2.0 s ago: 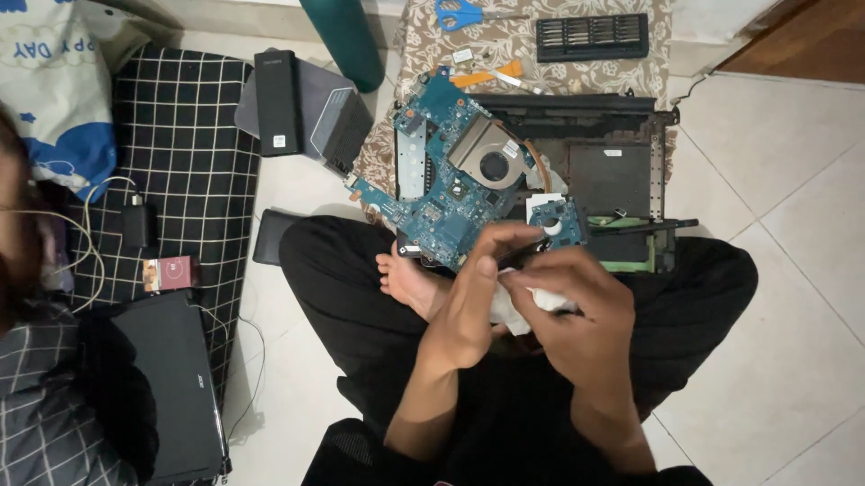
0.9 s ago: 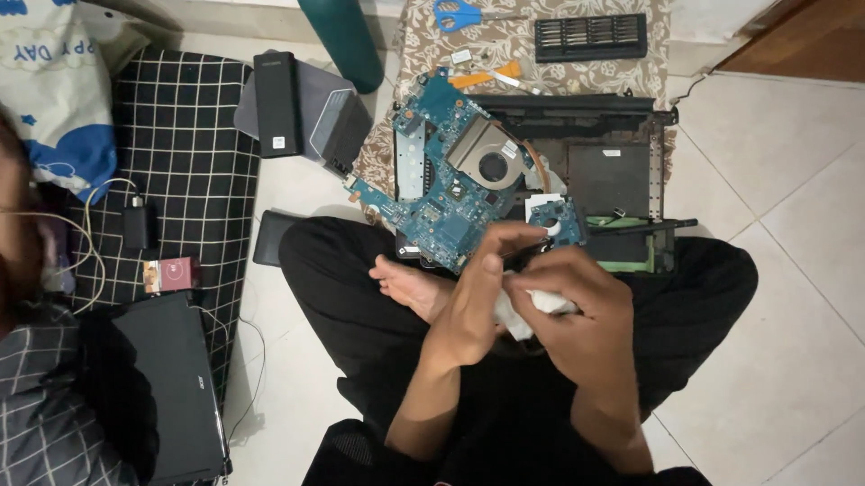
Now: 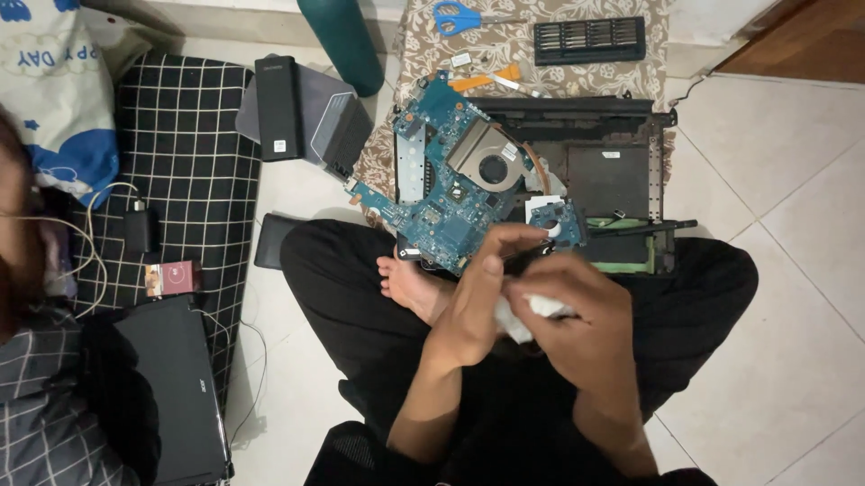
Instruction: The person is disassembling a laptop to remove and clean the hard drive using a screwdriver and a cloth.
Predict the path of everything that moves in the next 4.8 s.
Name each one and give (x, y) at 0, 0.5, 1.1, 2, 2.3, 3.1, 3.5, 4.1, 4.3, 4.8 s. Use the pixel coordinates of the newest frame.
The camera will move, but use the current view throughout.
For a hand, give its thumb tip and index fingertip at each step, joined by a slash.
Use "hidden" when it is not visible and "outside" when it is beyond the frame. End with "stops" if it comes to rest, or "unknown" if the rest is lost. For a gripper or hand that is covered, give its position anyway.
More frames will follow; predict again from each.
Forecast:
right hand: (513, 282)/(509, 285) (519, 294)/(529, 281) (509, 314)/(514, 300) (514, 288)/(512, 291) (519, 282)/(518, 284) (516, 297)/(524, 281) (518, 280)/(518, 285) stops

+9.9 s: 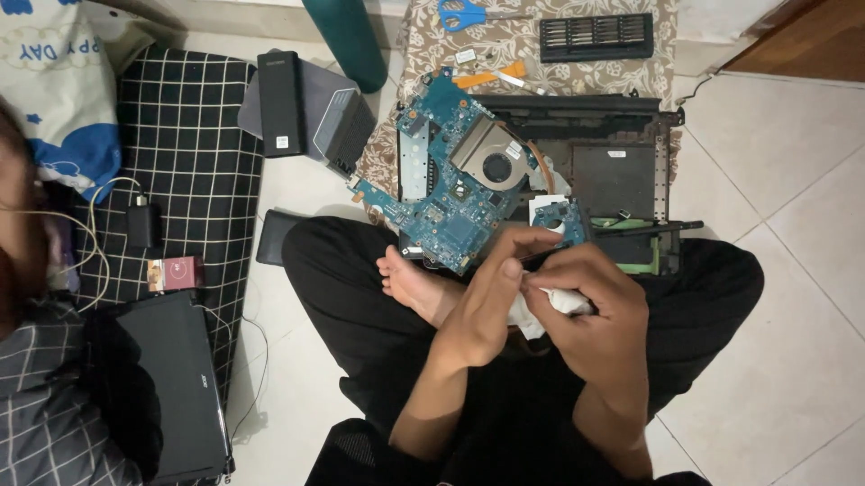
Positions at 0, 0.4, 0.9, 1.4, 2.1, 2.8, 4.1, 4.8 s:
right hand: (530, 276)/(528, 282) (533, 273)/(526, 280) (532, 275)/(529, 281) (535, 272)/(534, 277) (530, 275)/(530, 281) (530, 276)/(529, 280) (543, 262)/(542, 266) (533, 271)/(533, 275)

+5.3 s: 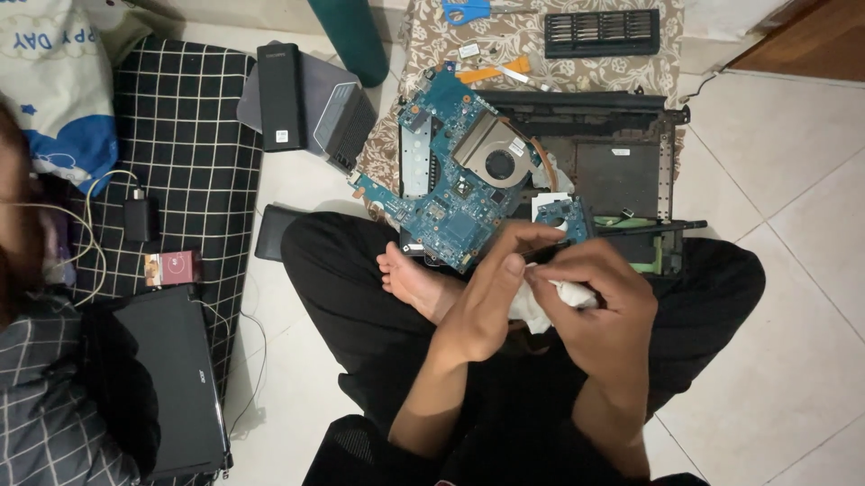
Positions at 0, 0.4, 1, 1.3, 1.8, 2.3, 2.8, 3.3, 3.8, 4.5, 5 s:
black laptop hard drive: hidden hidden hidden hidden hidden hidden hidden (525, 261) (523, 258) (516, 269) (522, 281)
crumpled white cloth: (543, 298) (543, 298) (538, 305) (540, 306) (541, 306) (540, 301) (539, 311) (544, 305) (541, 292) (532, 302) (579, 282)
left hand: (510, 252)/(562, 228) (512, 251)/(562, 229) (514, 251)/(561, 229) (519, 253)/(562, 230) (521, 255)/(561, 230) (520, 253)/(558, 231) (521, 252)/(559, 231) (525, 255)/(561, 236) (515, 252)/(551, 231) (480, 250)/(550, 230) (501, 256)/(540, 231)
right hand: (536, 269)/(538, 271) (536, 269)/(536, 272) (526, 274)/(523, 286) (532, 272)/(526, 286) (530, 271)/(526, 289) (531, 271)/(527, 283) (527, 273)/(524, 291) (527, 280)/(523, 288) (529, 267)/(523, 276) (517, 279)/(518, 282) (572, 269)/(583, 259)

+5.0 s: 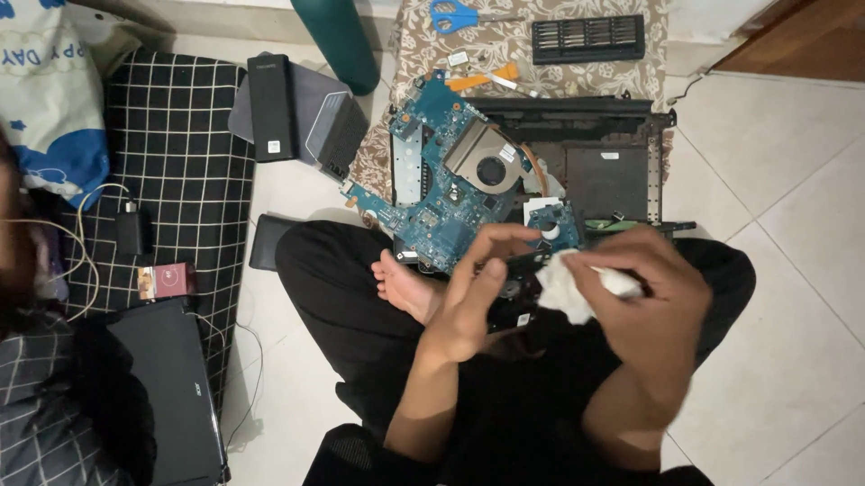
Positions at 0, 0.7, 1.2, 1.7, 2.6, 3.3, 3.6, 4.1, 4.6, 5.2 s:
black laptop hard drive: (516, 285) (481, 271) (473, 272) (463, 284) (470, 295) (472, 298) (485, 302) (491, 308) (501, 301) (510, 310)
crumpled white cloth: (573, 285) (567, 290) (535, 309) (526, 324) (512, 339) (513, 339) (516, 346) (563, 313) (534, 319) (533, 326)
left hand: (495, 261)/(533, 235) (443, 241)/(473, 216) (429, 252)/(455, 220) (404, 283)/(434, 240) (414, 313)/(447, 268) (416, 311)/(444, 265) (443, 306)/(462, 266) (481, 299)/(483, 271) (510, 308)/(509, 277) (522, 314)/(523, 287)
right hand: (566, 271)/(577, 262) (563, 280)/(573, 270) (526, 300)/(537, 291) (526, 294)/(531, 295) (502, 315)/(508, 316) (504, 312)/(511, 316) (504, 325)/(513, 326) (578, 299)/(574, 303) (525, 350)/(529, 305) (540, 348)/(538, 317)

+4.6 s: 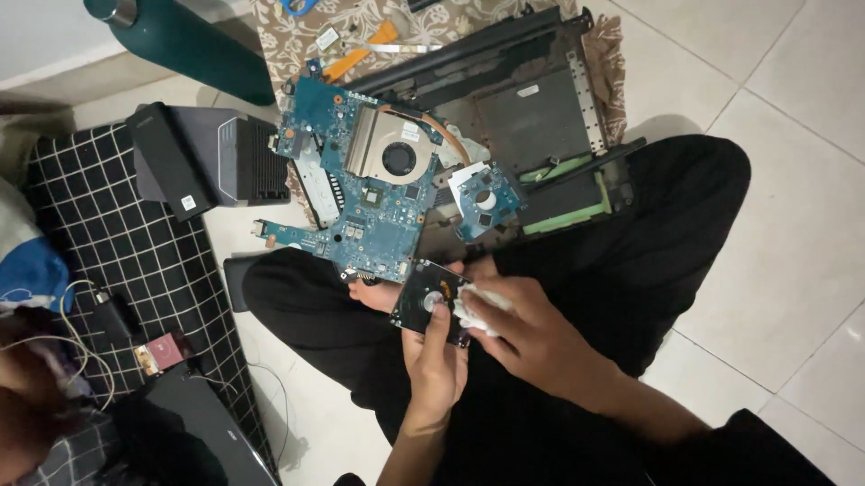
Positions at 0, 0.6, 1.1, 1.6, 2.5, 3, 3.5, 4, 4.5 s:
black laptop hard drive: (432, 302) (439, 314) (442, 317) (439, 320) (436, 326) (435, 325) (431, 320) stops
crumpled white cloth: (477, 308) (480, 315) (483, 308) (473, 325) (475, 323) (468, 341) (466, 322) (461, 332) (459, 342)
left hand: (442, 309)/(439, 268) (451, 317)/(451, 280) (453, 322)/(449, 288) (452, 324)/(449, 293) (450, 328)/(444, 293) (446, 324)/(447, 289) (439, 324)/(441, 297) (442, 356)/(442, 282) (438, 370)/(447, 290)
right hand: (481, 340)/(462, 300) (498, 332)/(478, 308) (497, 334)/(480, 312) (489, 345)/(473, 322) (492, 346)/(474, 319) (484, 360)/(468, 337) (477, 343)/(468, 323) (476, 368)/(465, 354) (474, 377)/(463, 363)

